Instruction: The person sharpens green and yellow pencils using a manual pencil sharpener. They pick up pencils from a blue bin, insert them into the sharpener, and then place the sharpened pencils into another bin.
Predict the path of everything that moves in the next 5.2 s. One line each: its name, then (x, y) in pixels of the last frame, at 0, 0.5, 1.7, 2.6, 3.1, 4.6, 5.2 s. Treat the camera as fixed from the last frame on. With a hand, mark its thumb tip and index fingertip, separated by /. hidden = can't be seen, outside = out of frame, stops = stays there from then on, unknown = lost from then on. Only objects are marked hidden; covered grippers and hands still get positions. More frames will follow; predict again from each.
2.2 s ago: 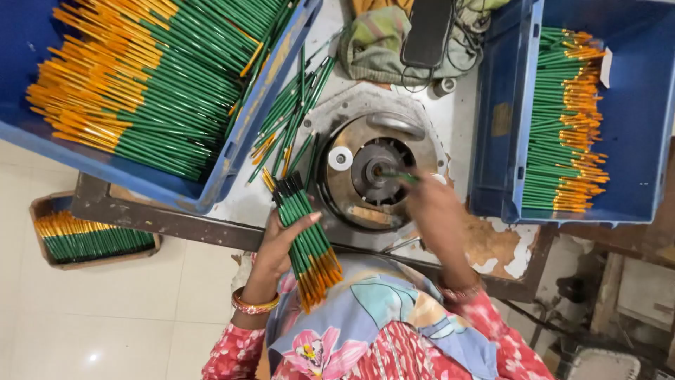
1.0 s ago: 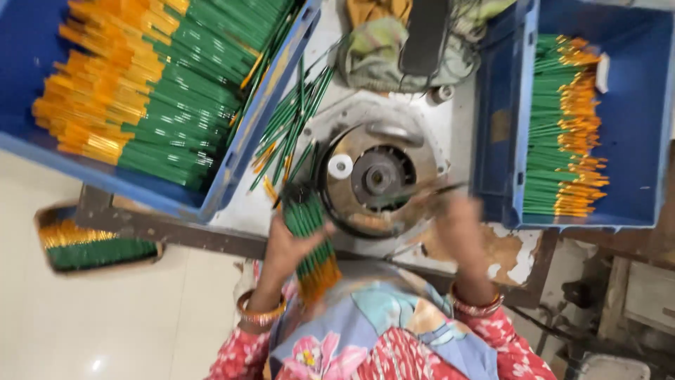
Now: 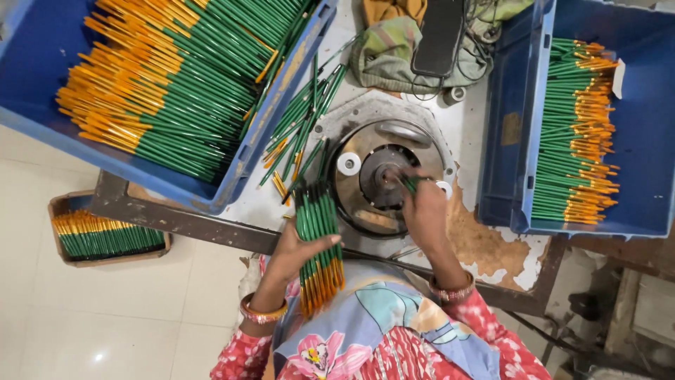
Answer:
large bundle of green and yellow brushes: (319, 247) (319, 246) (315, 234) (316, 252) (318, 240) (313, 239) (322, 248)
small bunch of green and yellow brushes: (411, 187) (425, 196) (472, 205) (433, 208) (420, 190) (410, 190) (392, 227)
left hand: (333, 239)/(328, 223) (334, 227)/(330, 218) (329, 220)/(327, 213) (338, 242)/(332, 222) (331, 225)/(327, 214) (328, 228)/(324, 218) (346, 251)/(341, 232)
right hand: (401, 191)/(404, 180) (423, 192)/(425, 181) (452, 190)/(458, 184) (415, 198)/(417, 192) (416, 196)/(420, 177) (407, 198)/(407, 178) (387, 218)/(392, 197)

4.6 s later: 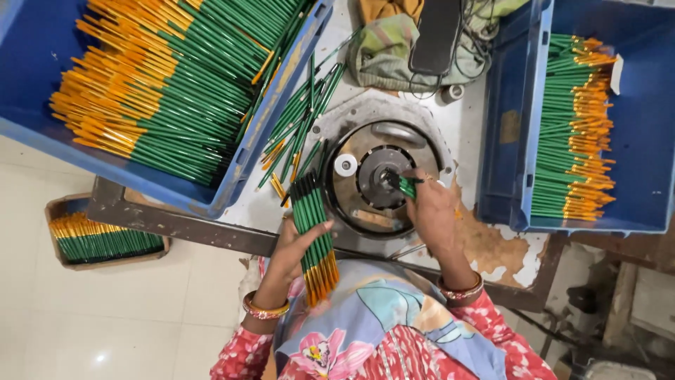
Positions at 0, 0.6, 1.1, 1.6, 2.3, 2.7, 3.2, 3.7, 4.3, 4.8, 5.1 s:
large bundle of green and yellow brushes: (313, 239) (322, 247) (314, 243) (310, 243) (309, 238) (313, 229) (327, 231) (320, 239) (316, 236) (331, 245) (317, 236)
small bunch of green and yellow brushes: (409, 188) (392, 225) (409, 189) (405, 186) (481, 199) (411, 187) (438, 172) (465, 197) (410, 183) (414, 222) (413, 188)
left hand: (328, 227)/(324, 217) (347, 250)/(341, 231) (331, 228)/(327, 216) (325, 234)/(322, 221) (322, 232)/(319, 220) (328, 219)/(323, 209) (345, 232)/(342, 215) (333, 222)/(328, 212) (327, 225)/(322, 219) (355, 248)/(352, 216) (327, 223)/(326, 215)
right hand: (407, 196)/(406, 176) (387, 216)/(391, 195) (409, 198)/(405, 175) (400, 191)/(402, 173) (453, 197)/(461, 191) (411, 195)/(414, 169) (415, 174)/(426, 173) (445, 188)/(452, 181) (405, 191)/(410, 169) (389, 229)/(393, 210) (408, 194)/(415, 172)

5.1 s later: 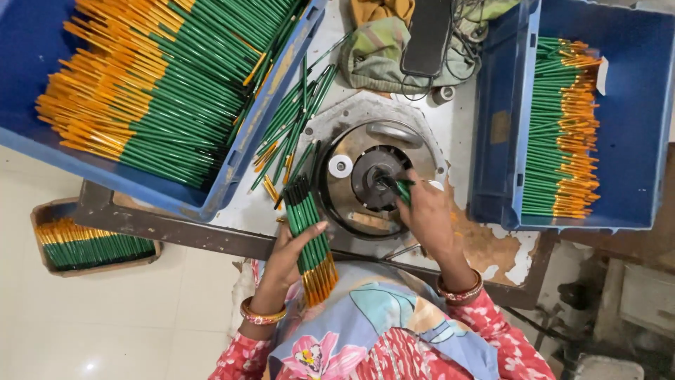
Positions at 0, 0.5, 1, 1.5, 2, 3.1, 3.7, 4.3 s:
small bunch of green and yellow brushes: (404, 191) (398, 191) (414, 222) (403, 194) (410, 206) (394, 190) (564, 174) hidden
left hand: (319, 228)/(318, 220) (318, 231)/(317, 222) (339, 250)/(334, 222) (315, 226)/(310, 222) (324, 241)/(321, 228) (317, 232)/(315, 224) (310, 237)/(307, 225) (310, 230)/(307, 222)
right hand: (399, 198)/(406, 175) (391, 196)/(401, 174) (386, 230)/(392, 216) (396, 202)/(398, 177) (389, 196)/(401, 185) (387, 194)/(394, 173) (533, 172)/(549, 154) (401, 267)/(402, 256)

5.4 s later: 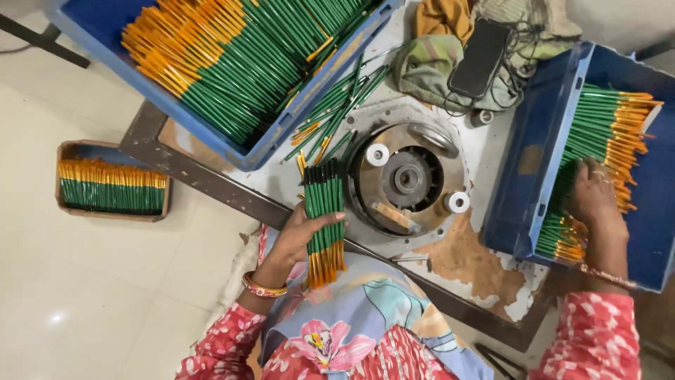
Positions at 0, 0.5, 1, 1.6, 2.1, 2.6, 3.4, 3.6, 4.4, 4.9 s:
large bundle of green and yellow brushes: (324, 223) (325, 233) (325, 215) (327, 225) (326, 225) (327, 223) (336, 219) (330, 222) (339, 231) (329, 226)
small bunch of green and yellow brushes: hidden (473, 221) (432, 193) (427, 193) (525, 231) (432, 194) (493, 234) (428, 194) (396, 227) (424, 195)
left hand: (338, 213)/(338, 204) (355, 243)/(349, 225) (338, 212)/(334, 196) (341, 221)/(340, 211) (341, 218)/(340, 201) (343, 213)/(339, 206) (360, 220)/(356, 211) (346, 211)/(344, 203) (359, 236)/(355, 222) (346, 218)/(342, 207)
right hand: (578, 180)/(591, 156) (456, 205)/(447, 204) (424, 189)/(431, 184) (420, 187)/(418, 180) (497, 216)/(495, 217) (421, 192)/(429, 188) (451, 215)/(452, 205) (423, 197)/(427, 184) (381, 228)/(394, 214) (422, 201)/(426, 181)

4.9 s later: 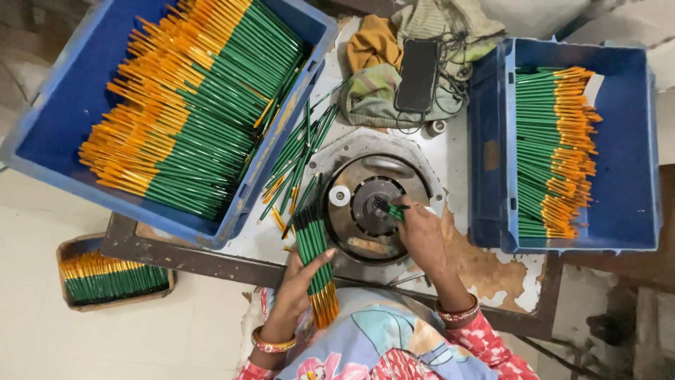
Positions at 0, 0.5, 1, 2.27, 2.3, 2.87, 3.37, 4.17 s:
large bundle of green and yellow brushes: (315, 267) (311, 271) (314, 254) (320, 228) (317, 226) (301, 220) (313, 239) (307, 239)
small bunch of green and yellow brushes: (398, 213) (385, 210) (411, 232) (386, 227) (400, 223) (389, 201) (379, 233) (387, 204)
left hand: (329, 256)/(325, 244) (324, 256)/(323, 247) (337, 261)/(334, 248) (337, 240)/(335, 217) (337, 240)/(335, 217) (317, 223)/(313, 216) (332, 249)/(322, 227) (321, 233)/(316, 227)
right hand: (399, 219)/(395, 200) (387, 215)/(386, 202) (395, 239)/(391, 228) (376, 235)/(385, 222) (385, 229)/(394, 214) (387, 210)/(395, 188) (363, 234)/(372, 221) (386, 212)/(393, 191)

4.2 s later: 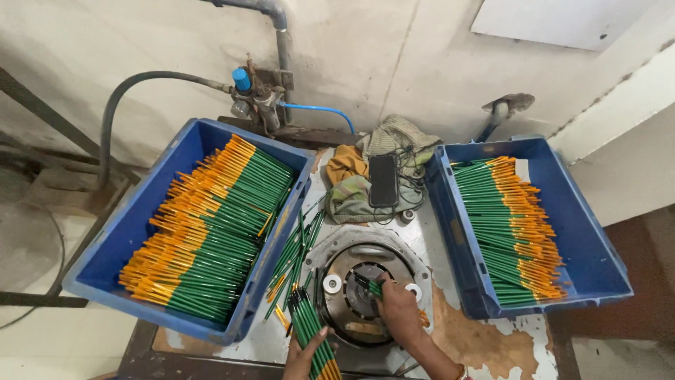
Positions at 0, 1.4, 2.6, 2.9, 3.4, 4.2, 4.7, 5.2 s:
large bundle of green and yellow brushes: (312, 340) (330, 355) (327, 360) (329, 367) (319, 356) (321, 372) (320, 367) (315, 361)
small bunch of green and yellow brushes: (379, 290) (388, 285) (416, 333) (405, 316) (389, 297) (398, 308) (438, 303) (386, 294)
left hand: (324, 330)/(320, 326) (341, 340)/(333, 331) (344, 349)/(344, 337) (350, 364)/(349, 350) (333, 341)/(332, 335) (335, 358)/(331, 347) (331, 352)/(326, 336) (326, 343)/(320, 333)
right hand: (379, 299)/(381, 278) (385, 291)/(385, 275) (394, 328)/(394, 328) (393, 330)/(387, 321) (397, 305)/(389, 282) (372, 309)/(373, 293) (414, 295)/(420, 284) (386, 303)/(384, 282)

